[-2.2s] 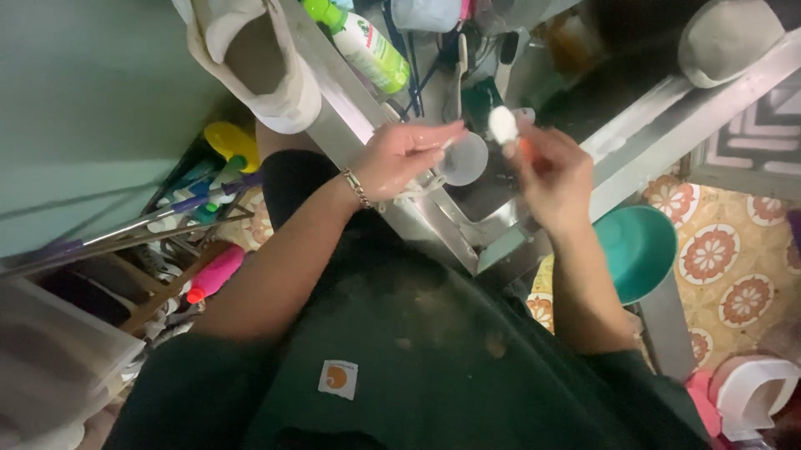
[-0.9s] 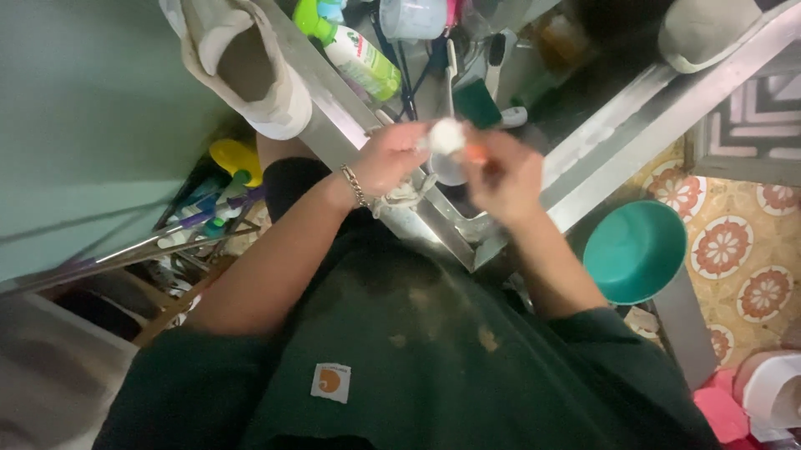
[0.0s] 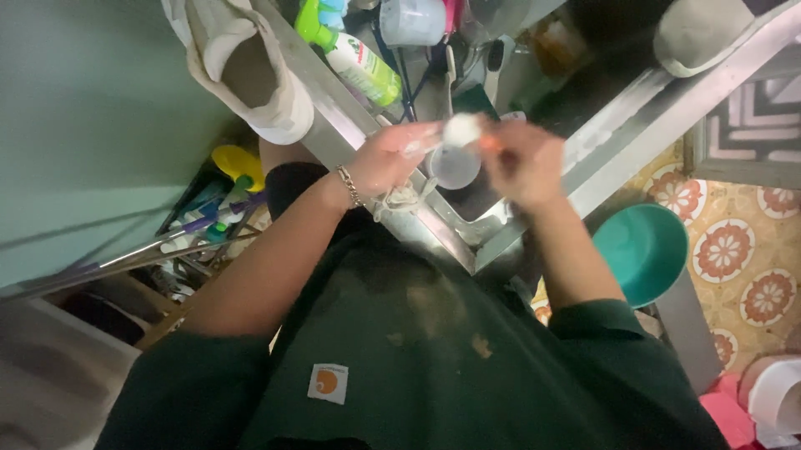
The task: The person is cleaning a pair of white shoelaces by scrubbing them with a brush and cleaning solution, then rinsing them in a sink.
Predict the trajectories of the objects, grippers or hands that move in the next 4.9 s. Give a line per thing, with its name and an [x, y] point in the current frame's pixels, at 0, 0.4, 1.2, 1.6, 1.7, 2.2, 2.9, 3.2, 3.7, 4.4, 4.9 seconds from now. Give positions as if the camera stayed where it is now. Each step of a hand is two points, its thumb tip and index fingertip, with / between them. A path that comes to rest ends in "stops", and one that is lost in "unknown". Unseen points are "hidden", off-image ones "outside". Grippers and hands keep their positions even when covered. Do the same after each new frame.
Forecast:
white and orange scrub brush: [474, 135] [487, 135] [483, 152] [487, 159] [483, 163] [491, 161] [469, 154] [453, 175] [435, 175] [428, 172] [476, 136]
white shoelaces: [403, 193] [404, 189] [413, 187] [417, 188] [416, 188] [419, 189] [416, 188] [415, 189] [414, 188] [413, 189] [417, 181]
left hand: [422, 158]/[449, 126] [417, 152]/[431, 111] [423, 143]/[437, 141] [434, 155]/[439, 142] [433, 152]/[435, 145] [434, 157]/[451, 136] [426, 177]/[433, 138] [433, 172]/[435, 130] [417, 165]/[409, 117] [410, 172]/[404, 121] [413, 169]/[397, 115]
right hand: [483, 140]/[481, 138] [482, 143]/[490, 122] [473, 158]/[482, 136] [481, 165]/[490, 141] [475, 165]/[484, 140] [483, 166]/[492, 143] [462, 166]/[470, 157] [451, 176]/[460, 164] [436, 172]/[441, 162] [427, 177]/[435, 172] [469, 144]/[477, 138]

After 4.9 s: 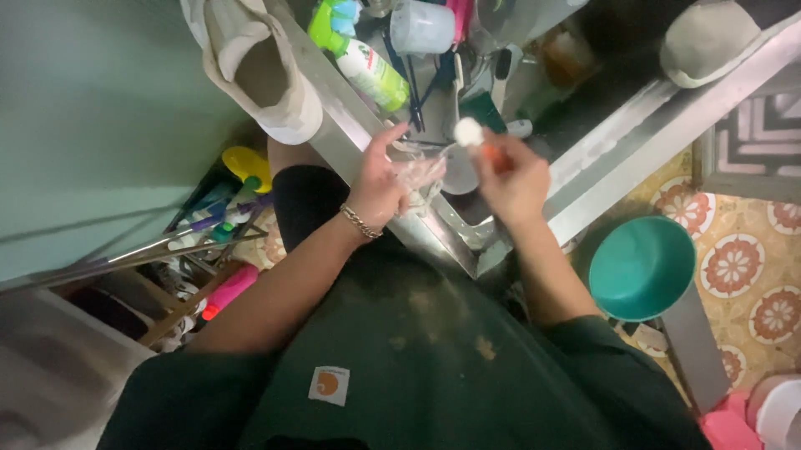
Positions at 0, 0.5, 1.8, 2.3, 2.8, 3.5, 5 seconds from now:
white and orange scrub brush: [479, 143] [459, 158] [487, 159] [478, 184] [458, 207] [462, 193] [454, 207]
left hand: [417, 173]/[402, 121] [417, 170]/[399, 109] [437, 178]/[429, 180] [424, 184]/[440, 188] [443, 195]/[447, 189] [443, 197]/[443, 193] [439, 197]/[443, 194]
right hand: [473, 150]/[481, 144] [422, 193]/[445, 146] [491, 165]/[494, 141] [470, 188]/[476, 167] [454, 204]/[455, 192] [456, 195]/[453, 192] [456, 192]/[462, 201]

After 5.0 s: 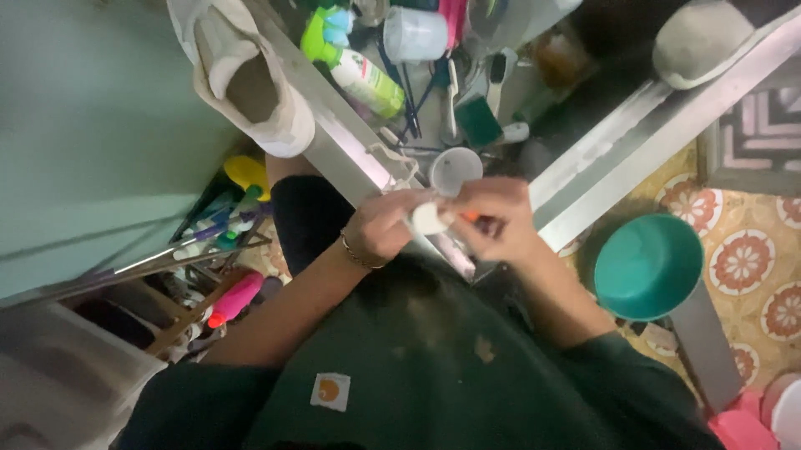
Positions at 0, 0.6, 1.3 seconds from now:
white and orange scrub brush: [444, 217] [490, 86] hidden
white shoelaces: [407, 200] [413, 204] [483, 72]
left hand: [430, 207]/[434, 204] [431, 229]/[425, 184] [492, 60]/[482, 64]
right hand: [446, 203]/[452, 211] [468, 129]/[474, 103] [504, 22]/[457, 20]

